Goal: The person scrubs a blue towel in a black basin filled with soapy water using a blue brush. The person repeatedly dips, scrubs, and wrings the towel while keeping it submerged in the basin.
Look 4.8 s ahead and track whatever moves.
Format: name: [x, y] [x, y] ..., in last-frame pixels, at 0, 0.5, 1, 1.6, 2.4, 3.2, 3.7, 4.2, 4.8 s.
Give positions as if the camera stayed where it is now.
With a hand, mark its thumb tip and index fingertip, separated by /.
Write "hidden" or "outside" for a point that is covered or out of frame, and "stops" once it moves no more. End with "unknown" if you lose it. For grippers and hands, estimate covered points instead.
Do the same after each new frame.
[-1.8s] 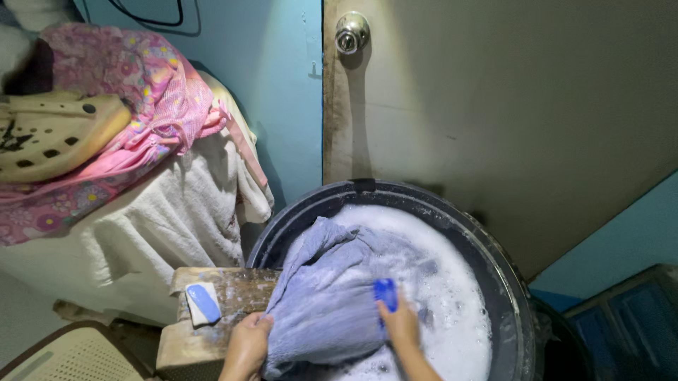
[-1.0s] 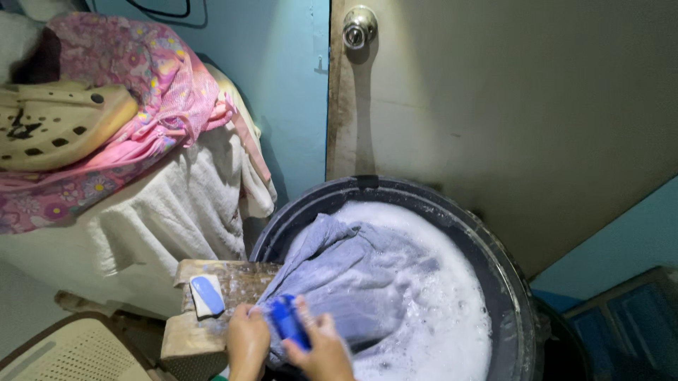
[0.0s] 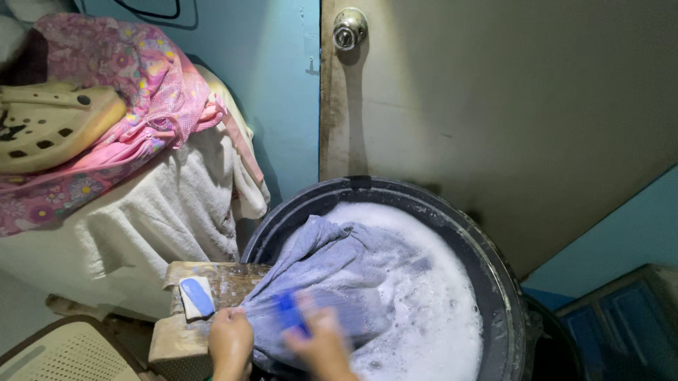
blue towel: [326, 284] [323, 286] [332, 288] [341, 275] [338, 273] [313, 285] stops
blue scrub brush: [290, 314] [319, 299] [407, 274] [424, 310] [357, 285] [371, 293] [380, 294] [384, 293] [372, 282]
left hand: [239, 308]/[241, 314] [242, 306]/[246, 309] [261, 263]/[266, 264] [337, 288]/[314, 298] [306, 282]/[302, 286] [258, 278]/[248, 279] [257, 277]/[245, 280] [256, 276]/[247, 278] [257, 277]/[246, 284]
right hand: [289, 336]/[303, 297] [311, 316]/[329, 289] [406, 264]/[403, 274] [416, 304]/[419, 311] [346, 299]/[365, 290] [365, 299]/[377, 297] [369, 303]/[381, 303] [374, 296]/[390, 294] [362, 290]/[368, 289]

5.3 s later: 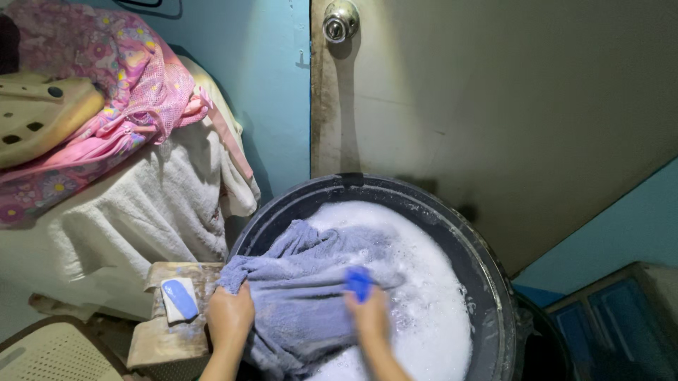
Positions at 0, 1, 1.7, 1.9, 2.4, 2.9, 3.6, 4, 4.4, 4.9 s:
blue towel: [305, 292] [305, 294] [307, 290] [318, 296] [328, 284] [328, 285] [321, 277] [308, 283] stops
blue scrub brush: [358, 286] [351, 293] [322, 295] [396, 300] [394, 276] [398, 244] [297, 304] [322, 285] [367, 284] [362, 280]
left hand: [245, 281]/[234, 290] [248, 279]/[235, 289] [254, 283]/[248, 290] [270, 285]/[291, 299] [294, 285]/[302, 285] [278, 273]/[291, 277] [264, 288]/[256, 304] [258, 291]/[246, 310] stops
right hand: [348, 292]/[362, 290] [339, 304]/[356, 300] [313, 309]/[336, 299] [387, 302]/[401, 301] [387, 272]/[392, 279] [394, 240]/[390, 247] [290, 321]/[316, 288] [313, 300]/[336, 293] [351, 287]/[366, 287] [352, 287]/[364, 291]

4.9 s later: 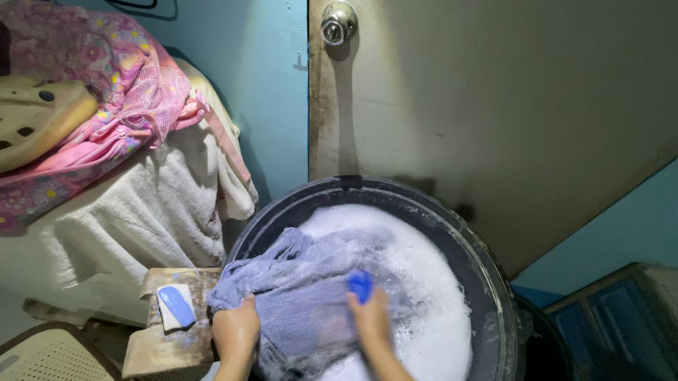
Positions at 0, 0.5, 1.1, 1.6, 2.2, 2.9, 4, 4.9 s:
blue towel: [303, 296] [302, 297] [317, 291] [315, 293] [305, 297] [305, 300] [317, 288] [327, 281]
blue scrub brush: [360, 288] [352, 282] [284, 307] [281, 321] [329, 311] [364, 302] [286, 307] [424, 229]
left hand: [251, 296]/[239, 318] [249, 297]/[239, 322] [251, 299]/[240, 322] [253, 298]/[240, 322] [253, 298]/[239, 320] [254, 299]/[239, 320] [255, 299]/[242, 318] [267, 244]/[280, 241]
right hand: [350, 295]/[362, 299] [329, 293]/[348, 291] [289, 317]/[310, 305] [277, 339]/[306, 314] [320, 327]/[338, 317] [351, 310]/[366, 312] [281, 323]/[307, 305] [421, 224]/[418, 228]

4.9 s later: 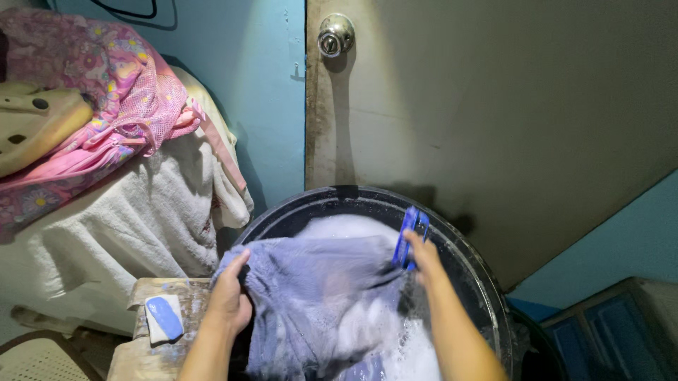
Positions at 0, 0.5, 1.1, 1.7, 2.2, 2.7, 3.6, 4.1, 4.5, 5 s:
blue towel: [311, 290] [327, 292] [301, 302] [288, 308] [283, 315] [284, 318] [284, 313] stops
blue scrub brush: [410, 238] [408, 327] [374, 313] [346, 315] [341, 320] [338, 323] [352, 326] [362, 329] [343, 325] [356, 324]
left hand: [249, 253]/[263, 250] [305, 318]/[299, 326] [236, 311]/[226, 309] [225, 315]/[226, 312] [223, 322]/[224, 318] [220, 321]/[221, 318] [217, 323]/[217, 321] stops
right hand: [407, 233]/[405, 237] [401, 315]/[399, 323] [359, 323]/[372, 320] [332, 322]/[353, 320] [327, 327]/[343, 324] [323, 332]/[344, 331] [335, 327]/[351, 329] [350, 334]/[369, 324] [334, 333]/[348, 330] [344, 331]/[356, 335]

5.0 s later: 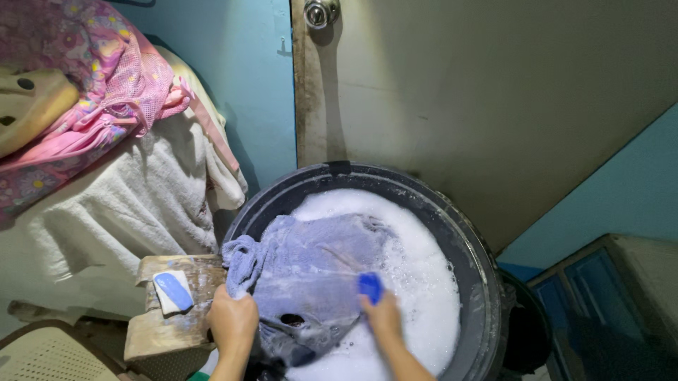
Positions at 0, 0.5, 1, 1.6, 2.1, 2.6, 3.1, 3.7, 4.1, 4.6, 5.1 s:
blue towel: [303, 279] [308, 280] [307, 281] [316, 277] [329, 276] [319, 265] [315, 268] [306, 273] stops
blue scrub brush: [370, 289] [371, 288] [376, 289] [387, 291] [417, 273] [320, 296] [318, 294] [379, 285] [348, 286] [366, 285] [376, 284]
left hand: [240, 294]/[237, 289] [242, 290]/[240, 289] [242, 291]/[240, 289] [272, 282]/[269, 273] [290, 261]/[294, 255] [285, 282]/[284, 291] [269, 287]/[264, 286] [263, 283]/[258, 278] stops
right hand: [359, 295]/[370, 300] [361, 289]/[377, 290] [360, 288]/[380, 287] [380, 291]/[407, 275] [414, 268]/[415, 269] [316, 310]/[331, 291] [314, 302]/[334, 280] [363, 287]/[377, 284] [340, 293]/[356, 290] [356, 286]/[381, 279] [360, 288]/[376, 287]

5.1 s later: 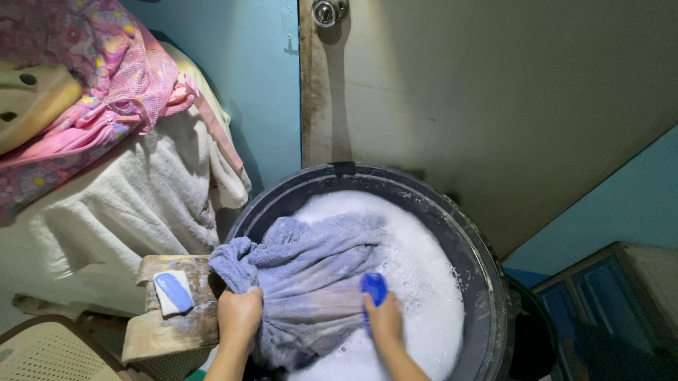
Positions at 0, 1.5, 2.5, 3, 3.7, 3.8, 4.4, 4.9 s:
blue towel: [299, 283] [306, 285] [311, 276] [298, 277] [302, 272] [301, 274] [298, 281] [298, 281]
blue scrub brush: [373, 291] [398, 340] [413, 275] [369, 283] [296, 293] [283, 303] [361, 291] [372, 291]
left hand: [256, 291]/[251, 286] [268, 295]/[277, 300] [264, 291]/[256, 291] [248, 289]/[239, 299] [250, 284]/[243, 301] [248, 284]/[242, 301] [247, 284]/[238, 300] [246, 286]/[235, 302]
right hand: [357, 295]/[372, 294] [392, 334]/[394, 342] [400, 273]/[417, 279] [361, 281]/[376, 278] [294, 307]/[317, 286] [279, 322]/[300, 289] [353, 301]/[368, 295] [360, 291]/[380, 288]

